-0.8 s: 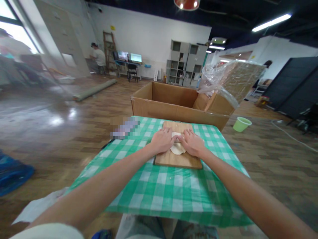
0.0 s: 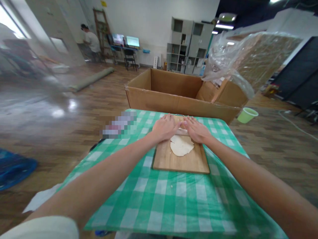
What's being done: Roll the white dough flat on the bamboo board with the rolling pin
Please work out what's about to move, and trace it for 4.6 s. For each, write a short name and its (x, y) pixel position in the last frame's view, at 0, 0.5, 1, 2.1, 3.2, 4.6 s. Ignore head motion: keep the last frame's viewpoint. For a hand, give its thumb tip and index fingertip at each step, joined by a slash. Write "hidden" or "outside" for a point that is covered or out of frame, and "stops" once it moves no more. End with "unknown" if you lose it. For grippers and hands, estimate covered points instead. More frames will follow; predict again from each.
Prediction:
pale wooden rolling pin: (181, 131) (180, 129) (180, 137) (179, 129) (180, 141) (179, 132)
left hand: (180, 125)/(176, 120) (180, 119)/(175, 114) (180, 140)/(174, 129) (177, 121)/(177, 118) (178, 146)/(171, 131) (178, 127)/(174, 126)
right hand: (184, 125)/(182, 120) (182, 121)/(180, 118) (181, 143)/(186, 129) (181, 122)/(179, 118) (179, 154)/(184, 134) (181, 127)/(183, 120)

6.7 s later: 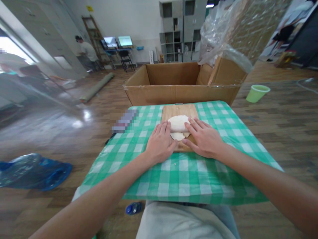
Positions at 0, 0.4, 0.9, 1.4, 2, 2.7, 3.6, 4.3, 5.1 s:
pale wooden rolling pin: (180, 129) (181, 123) (183, 118) (181, 125) (179, 127) (182, 118) (179, 127) (179, 137) (176, 134)
left hand: (176, 139)/(171, 123) (178, 118)/(174, 114) (181, 111)/(179, 110) (179, 126)/(175, 114) (177, 134)/(171, 121) (180, 109)/(177, 105) (177, 133)/(170, 119) (176, 155)/(169, 133) (174, 147)/(169, 127)
right hand: (183, 141)/(185, 124) (185, 123)/(184, 115) (186, 114)/(186, 110) (182, 130)/(187, 117) (182, 142)/(183, 124) (185, 114)/(185, 111) (179, 139)/(185, 122) (182, 169)/(183, 138) (184, 153)/(182, 129)

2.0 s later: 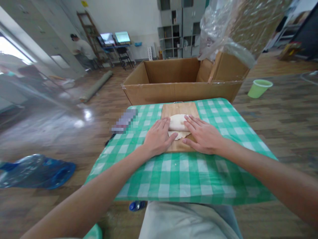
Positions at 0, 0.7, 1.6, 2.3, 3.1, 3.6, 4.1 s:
pale wooden rolling pin: (179, 127) (182, 118) (179, 127) (179, 138) (176, 134) (177, 123) (177, 126)
left hand: (177, 134)/(171, 120) (180, 108)/(176, 104) (177, 133)/(170, 118) (176, 156)/(169, 134) (174, 148)/(168, 127) (172, 121)/(169, 117) (173, 128)/(170, 125)
right hand: (182, 142)/(183, 123) (185, 113)/(185, 110) (180, 140)/(185, 122) (182, 170)/(183, 138) (184, 154)/(182, 129) (175, 114)/(175, 110) (179, 122)/(180, 113)

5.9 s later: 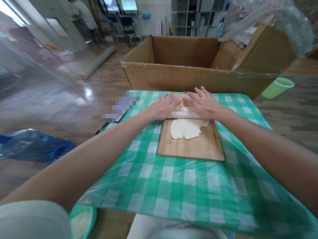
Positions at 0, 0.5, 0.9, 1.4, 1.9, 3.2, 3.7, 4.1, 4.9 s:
pale wooden rolling pin: (184, 115) (186, 112) (184, 117) (181, 130) (184, 133) (184, 116) (183, 119) (182, 124) (182, 125)
left hand: (176, 105)/(179, 100) (177, 101)/(179, 97) (182, 110)/(179, 102) (178, 139)/(175, 119) (181, 152)/(174, 121) (182, 105)/(177, 95) (182, 113)/(176, 103) (179, 128)/(179, 114) (180, 134)/(179, 116)
right hand: (188, 100)/(187, 93) (190, 93)/(189, 98) (189, 110)/(191, 101) (191, 139)/(193, 119) (190, 150)/(191, 123) (189, 103)/(189, 97) (188, 114)/(190, 103) (190, 124)/(191, 110) (187, 136)/(189, 115)

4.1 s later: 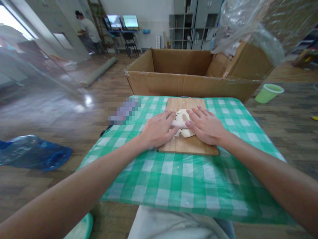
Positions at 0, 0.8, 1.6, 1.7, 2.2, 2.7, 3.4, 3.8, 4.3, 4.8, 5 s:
pale wooden rolling pin: (180, 124) (180, 125) (180, 112) stops
left hand: (178, 127)/(177, 115) (178, 133)/(177, 117) (181, 129)/(184, 126) (181, 131)/(184, 128) (184, 131)/(184, 130) (183, 130)/(184, 132) (183, 131)/(182, 133) (182, 129)/(184, 131) (182, 128)/(184, 130) (181, 126)/(183, 129) (180, 129)/(184, 130)
right hand: (187, 123)/(188, 112) (185, 134)/(186, 116) (185, 117)/(185, 112) stops

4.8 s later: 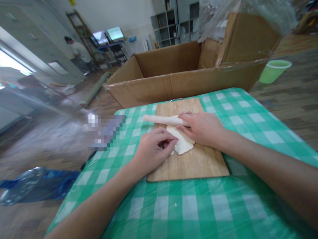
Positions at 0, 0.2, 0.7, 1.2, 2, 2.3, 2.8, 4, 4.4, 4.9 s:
left hand: (175, 141)/(177, 143) (174, 145)/(179, 145) (171, 152)/(180, 146) (171, 154)/(180, 151) (171, 153)/(180, 151) (170, 152)/(179, 148) (171, 151)/(179, 146) (171, 147)/(177, 145) (168, 145)/(174, 138) (165, 140)/(172, 134)

